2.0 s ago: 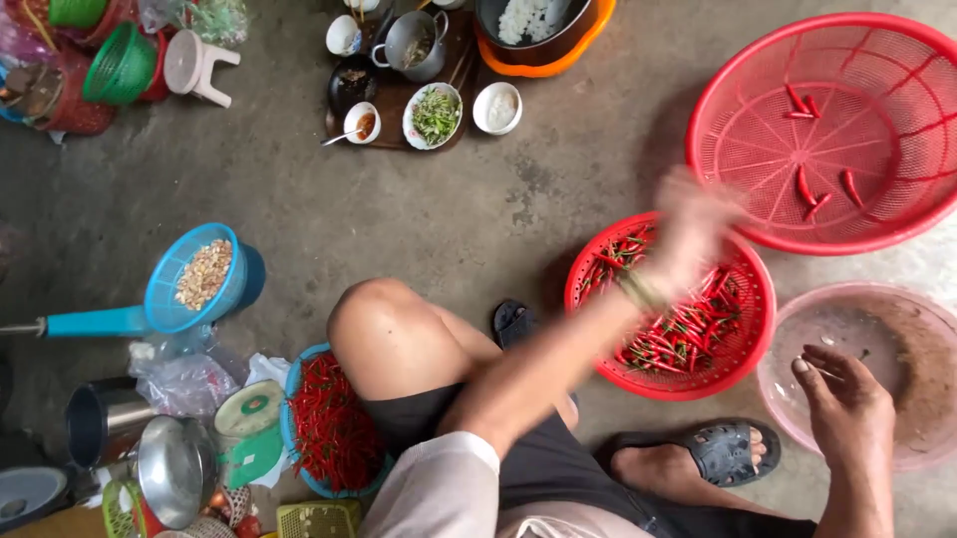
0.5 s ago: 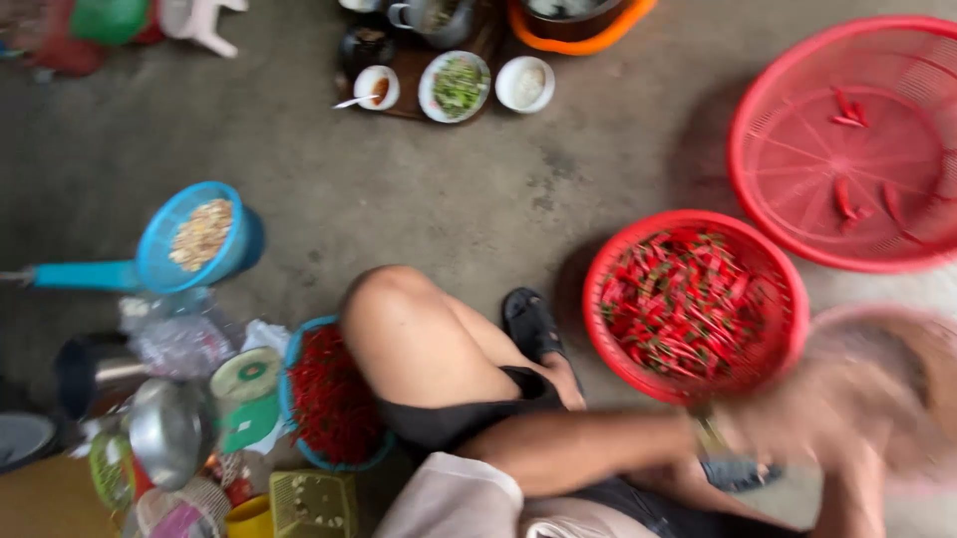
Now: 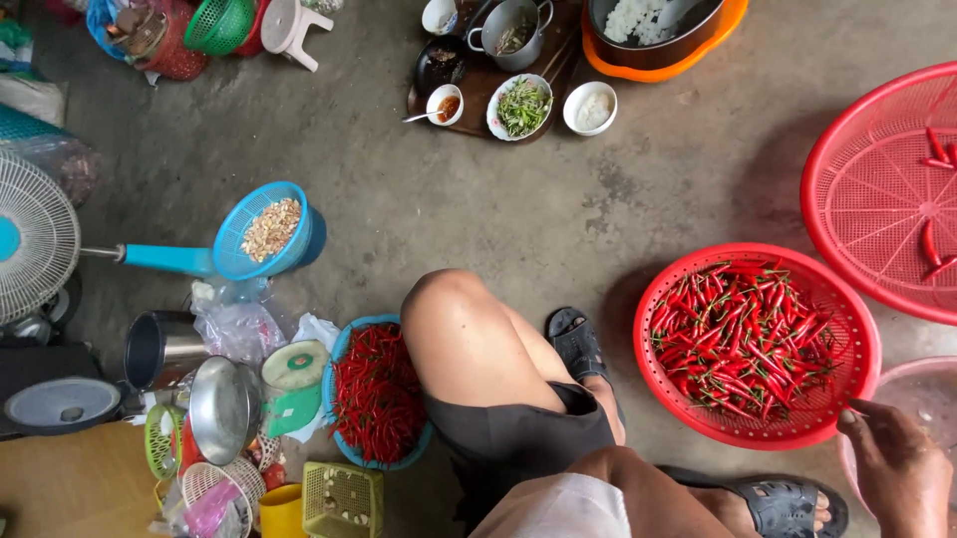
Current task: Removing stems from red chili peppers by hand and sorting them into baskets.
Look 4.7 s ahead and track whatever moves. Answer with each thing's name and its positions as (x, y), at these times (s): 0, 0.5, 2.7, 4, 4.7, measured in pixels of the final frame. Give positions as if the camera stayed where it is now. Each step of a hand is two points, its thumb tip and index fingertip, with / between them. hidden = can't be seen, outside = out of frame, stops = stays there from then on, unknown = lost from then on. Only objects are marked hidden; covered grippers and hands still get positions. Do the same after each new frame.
handful of red chili peppers: hidden hidden hidden (806, 383) (836, 442)
right hand: (846, 423)/(852, 415) (836, 418)/(848, 410) (779, 431)/(786, 417) (781, 399)/(802, 386) (811, 404)/(817, 388)

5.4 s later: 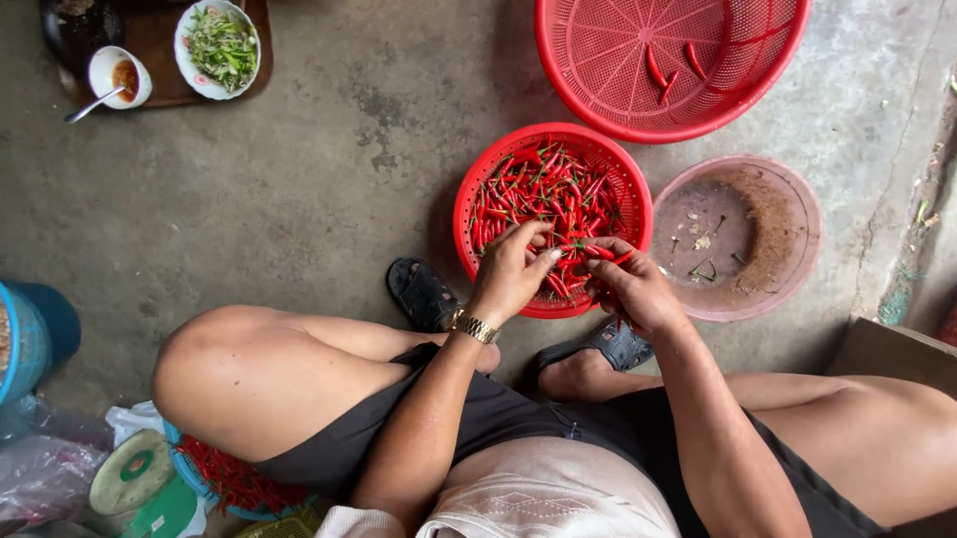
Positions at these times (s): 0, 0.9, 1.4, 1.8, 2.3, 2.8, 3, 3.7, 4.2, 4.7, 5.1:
handful of red chili peppers: (610, 272) (612, 274) (612, 271) (620, 269) (624, 262) (623, 262) (619, 270) (612, 272) (619, 262) (658, 303) (627, 300)
red chili pepper: (592, 250) (588, 257) (577, 253) (581, 247) (584, 239) (584, 238) (585, 245) (552, 224) (326, 112) (311, 113) (298, 114)
left hand: (554, 256)/(551, 228) (563, 255)/(566, 243) (556, 248)/(560, 248) (556, 242)/(561, 244) (570, 248)/(557, 239) (565, 239)/(556, 224) (575, 254)/(575, 238) (534, 205)/(538, 214) (314, 94)/(289, 94) (292, 101)/(272, 85) (287, 103)/(274, 90)
right hand: (593, 264)/(586, 247) (592, 266)/(586, 262) (591, 260)/(587, 257) (600, 251)/(595, 247) (607, 246)/(604, 249) (607, 246)/(605, 250) (601, 251)/(599, 253) (592, 250)/(588, 252) (599, 245)/(593, 245) (646, 293)/(632, 283) (612, 287)/(599, 282)

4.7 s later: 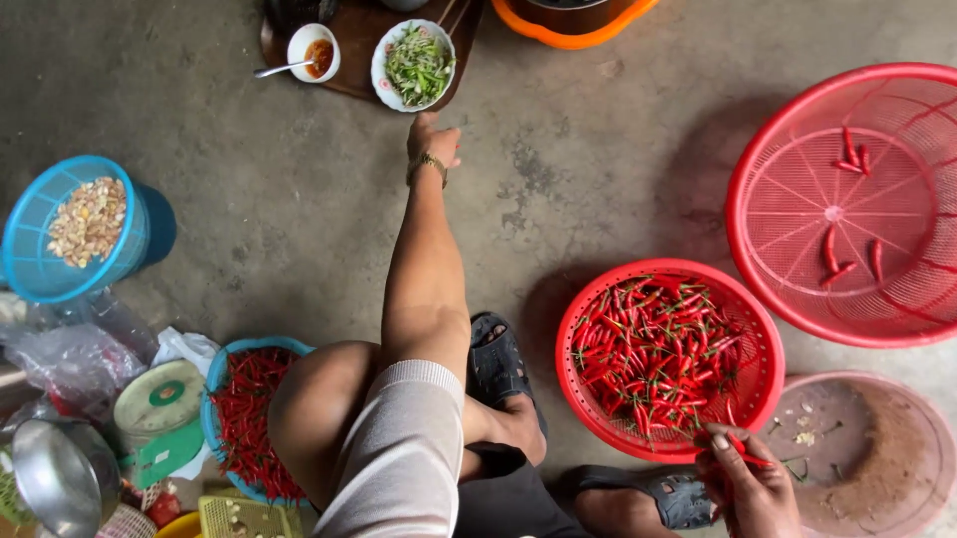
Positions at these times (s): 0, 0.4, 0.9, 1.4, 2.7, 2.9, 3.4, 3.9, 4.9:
handful of red chili peppers: (733, 460) (701, 443) (689, 448) (690, 441) (687, 449) (700, 460) (705, 461) (705, 459) (702, 453)
red chili pepper: (457, 151) (444, 149) (501, 155) hidden hidden hidden hidden hidden outside
red chili pepper: hidden hidden hidden hidden (692, 428) (690, 422) (693, 417) (694, 395) (817, 277)
left hand: (451, 134)/(439, 115) (444, 134)/(437, 120) (524, 105)/(518, 84) (647, 142)/(635, 162) (682, 432)/(688, 418) (680, 410)/(676, 407) (672, 394)/(663, 410) (670, 368)/(677, 377) (799, 305)/(742, 266)
right hand: (722, 444)/(708, 427) (689, 423)/(674, 411) (677, 422)/(664, 409) (681, 413)/(670, 404) (674, 435)/(664, 427) (681, 435)/(676, 413) (686, 427)/(675, 429) (690, 418)/(680, 418) (688, 417)/(680, 422)

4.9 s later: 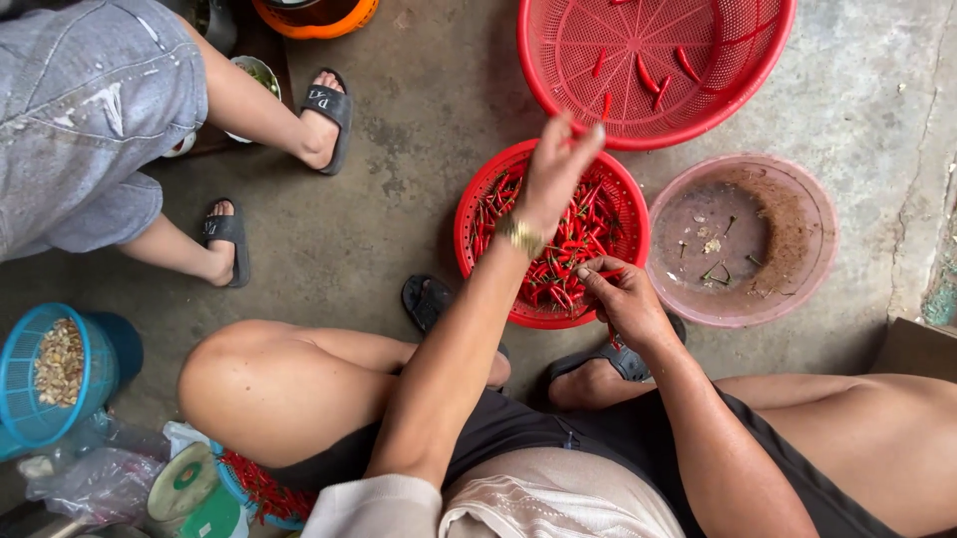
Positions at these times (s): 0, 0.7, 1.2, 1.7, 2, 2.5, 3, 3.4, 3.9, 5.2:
handful of red chili peppers: (607, 296) (604, 302) (602, 306) (596, 308) (595, 314) (597, 296) (600, 308) (604, 309) (601, 301) (601, 299)
red chili pepper: (606, 105) (600, 81) stops
red chili pepper: hidden hidden (565, 262) (545, 268) (563, 255) (557, 252) (562, 263) (551, 252) (567, 216) (622, 85)
left hand: (600, 137)/(574, 122) (589, 285)/(594, 276) (553, 256)/(553, 247) (541, 243)/(548, 248) (551, 248)/(560, 242) (551, 241)/(552, 244) (558, 241)/(561, 250) (546, 230)/(552, 237) (581, 228)/(567, 209) (560, 221)/(559, 228)
right hand: (584, 273)/(582, 280) (579, 289)/(575, 290) (579, 279)/(576, 283) (577, 282)/(566, 289) (587, 275)/(576, 283) (597, 261)/(587, 260) (582, 276)/(571, 279) (585, 269)/(582, 272) (594, 266)/(586, 242) (582, 268)/(585, 279)

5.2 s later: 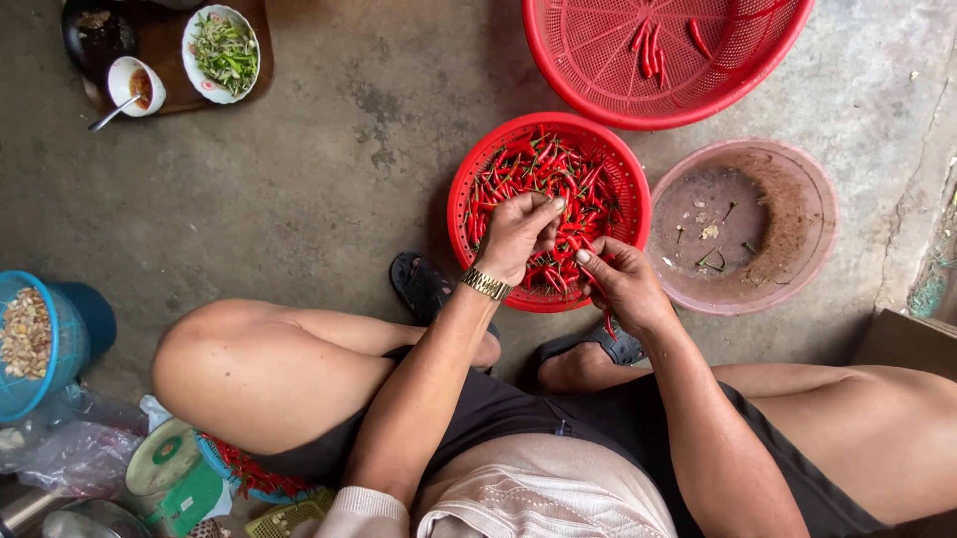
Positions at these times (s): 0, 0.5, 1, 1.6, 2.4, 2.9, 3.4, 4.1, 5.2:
handful of red chili peppers: (601, 287) (606, 315) (599, 284) (597, 295) (607, 277) (616, 279) (605, 259) (602, 270) (607, 259)
red chili pepper: hidden hidden (572, 239) (557, 238) (538, 243) (553, 263) (541, 247) hidden (544, 253)
left hand: (563, 203)/(561, 211) (682, 218)/(692, 186) (552, 221)/(559, 226) (553, 217)/(545, 224) (530, 215)/(534, 221) (595, 271)/(593, 262) (570, 240)/(568, 238) (582, 235)/(581, 226) (584, 260)/(582, 239)
right hand: (583, 254)/(585, 265) (585, 265)/(586, 269) (598, 238)/(588, 254) (588, 248)/(585, 256) (603, 238)/(598, 241) (631, 225)/(620, 225) (601, 244)/(602, 247) stops

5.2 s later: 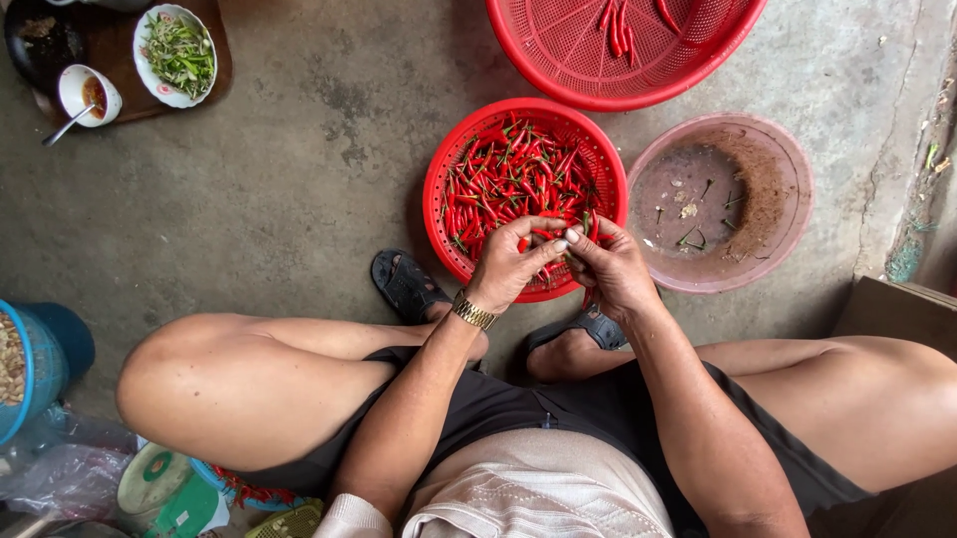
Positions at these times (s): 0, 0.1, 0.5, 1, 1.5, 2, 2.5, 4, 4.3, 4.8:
handful of red chili peppers: (586, 247) (585, 247) (587, 248) (587, 248) (595, 248) (570, 266) (564, 254) (572, 254) (574, 259) (628, 255)
red chili pepper: (523, 244) (528, 246) (521, 241) (514, 234) (527, 218) (590, 12) (590, 12) hidden hidden hidden
left hand: (563, 248)/(560, 228) (570, 249)/(568, 228) (558, 240)/(557, 227) (555, 234)/(551, 226) (536, 173)/(542, 173) (578, 243)/(573, 234) (542, 216)/(535, 215) (548, 212)/(543, 211) (539, 204)/(541, 206) (607, 263)/(597, 253)
right hand: (572, 231)/(579, 238) (572, 229)/(578, 240) (565, 235)/(570, 239) (565, 243)/(569, 241) (575, 231)/(576, 233) (553, 255)/(554, 254) (555, 245)/(549, 249) (561, 245)/(556, 250) (571, 241)/(565, 243) (663, 204)/(649, 205)

